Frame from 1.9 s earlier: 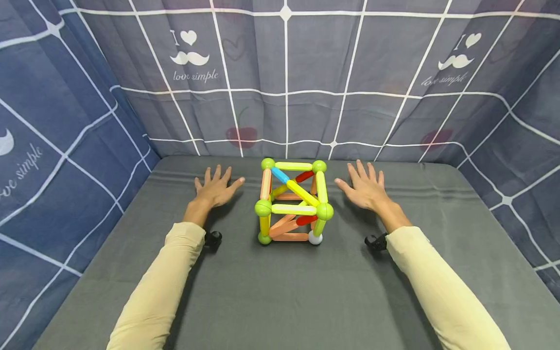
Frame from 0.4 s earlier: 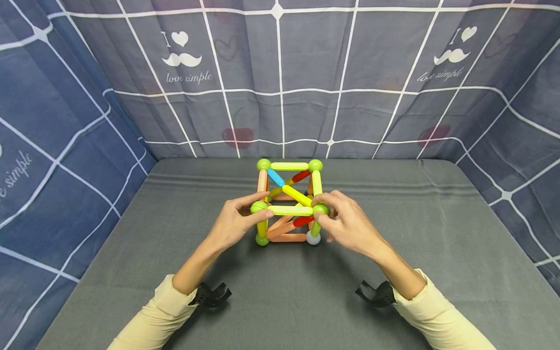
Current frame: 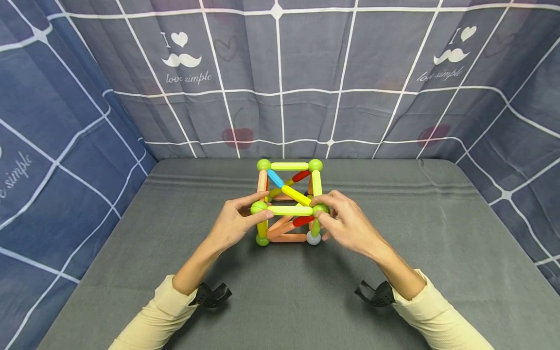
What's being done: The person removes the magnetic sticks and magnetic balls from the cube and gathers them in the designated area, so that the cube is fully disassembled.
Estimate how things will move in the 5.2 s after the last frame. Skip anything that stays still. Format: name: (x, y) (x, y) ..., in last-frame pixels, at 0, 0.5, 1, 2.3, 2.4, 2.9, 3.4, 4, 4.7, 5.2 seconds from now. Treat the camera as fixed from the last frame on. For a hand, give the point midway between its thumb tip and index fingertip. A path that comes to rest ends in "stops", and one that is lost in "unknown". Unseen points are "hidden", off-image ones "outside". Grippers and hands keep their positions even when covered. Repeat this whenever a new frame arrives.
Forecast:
green magnetic ball: (320, 211) (321, 216) (325, 210) (353, 204) (355, 206) (362, 218) (363, 227) (365, 231) (368, 228) (359, 200)
long yellow magnetic stick: (297, 195) (299, 197) (304, 189) (343, 173) (344, 176) (353, 195) (351, 208) (348, 214) stops
short red magnetic stick: (303, 221) (302, 224) (309, 218) (331, 200) (334, 202) (346, 216) (346, 222) (346, 226) (353, 269) (353, 269)
left hand: (268, 204) (268, 205) (271, 206) (257, 203) stops
right hand: (312, 213) (313, 218) (318, 210) (346, 202) (349, 203) (357, 209) (359, 222) (360, 230) (359, 228) (358, 200)

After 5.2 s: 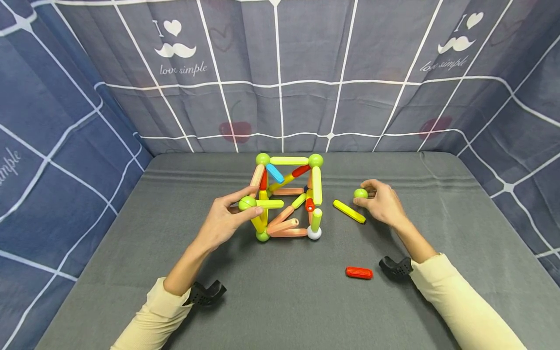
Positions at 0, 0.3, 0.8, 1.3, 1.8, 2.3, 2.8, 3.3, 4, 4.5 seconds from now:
long yellow magnetic stick: (349, 212) (349, 212) (349, 212) (351, 215) (369, 239) stops
short red magnetic stick: (359, 273) (359, 273) (359, 273) (359, 273) (359, 273) (359, 273) (358, 271) (355, 267) (363, 208) (361, 209)
right hand: (359, 194) (352, 187) (358, 189) (351, 216) (363, 234) (361, 250) (351, 268) (349, 269) (361, 206) (360, 205)

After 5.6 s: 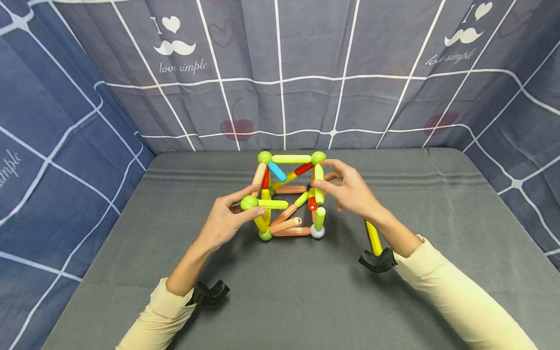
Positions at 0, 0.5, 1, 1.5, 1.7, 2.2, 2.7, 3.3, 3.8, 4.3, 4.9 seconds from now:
long light green magnetic stick: (319, 184) (322, 186) (324, 187) (346, 195) (363, 209) (388, 232) (385, 236) (382, 237) stops
right hand: (314, 174) (316, 177) (317, 177) (341, 186) (358, 200) (384, 222) (380, 227) (380, 228) (381, 223) (341, 227) (312, 226)

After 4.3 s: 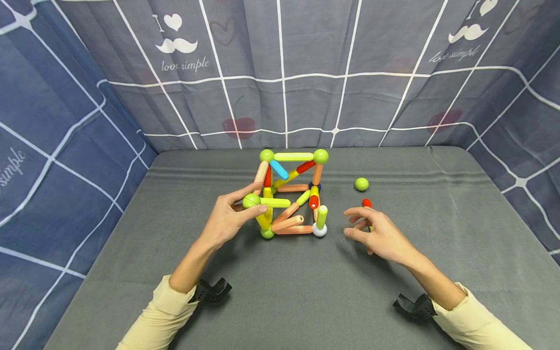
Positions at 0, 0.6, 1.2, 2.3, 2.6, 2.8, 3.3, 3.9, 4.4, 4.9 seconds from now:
long light green magnetic stick: (322, 217) (321, 214) (326, 211) (348, 222) (363, 225) (375, 228) (401, 230) (394, 235) (391, 236) (391, 238)
right hand: (343, 225) (314, 225) (319, 226) (343, 216) (358, 219) (371, 221) (400, 222) (392, 228) (392, 230) (389, 223)

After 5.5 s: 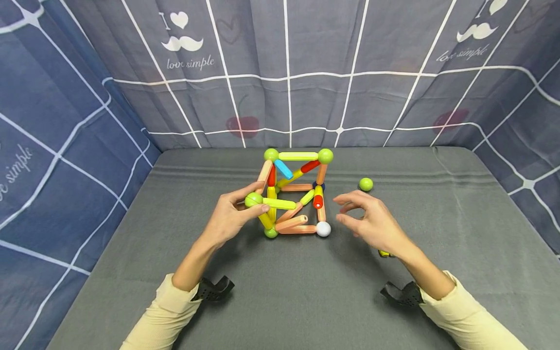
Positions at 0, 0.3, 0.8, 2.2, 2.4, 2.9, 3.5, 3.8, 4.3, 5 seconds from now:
short red magnetic stick: (318, 202) (313, 203) (312, 202) (349, 206) (360, 206) (381, 201) stops
right hand: (333, 212) (310, 206) (307, 208) (344, 204) (355, 203) (379, 197) (378, 200) (378, 201) (380, 198) (317, 199)

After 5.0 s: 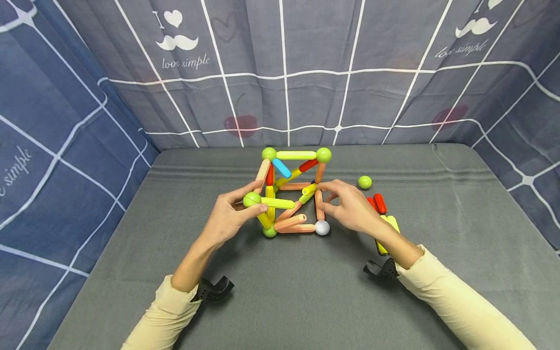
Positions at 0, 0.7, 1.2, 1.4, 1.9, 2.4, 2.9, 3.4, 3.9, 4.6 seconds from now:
long yellow magnetic stick: (309, 189) (308, 193) (312, 193) (315, 189) (320, 190) (337, 199) (371, 205) (403, 223) (405, 233) (404, 234)
right hand: (316, 198) (301, 196) (307, 195) (308, 193) (313, 193) (332, 197) (369, 194) (400, 209) (401, 216) (401, 218)

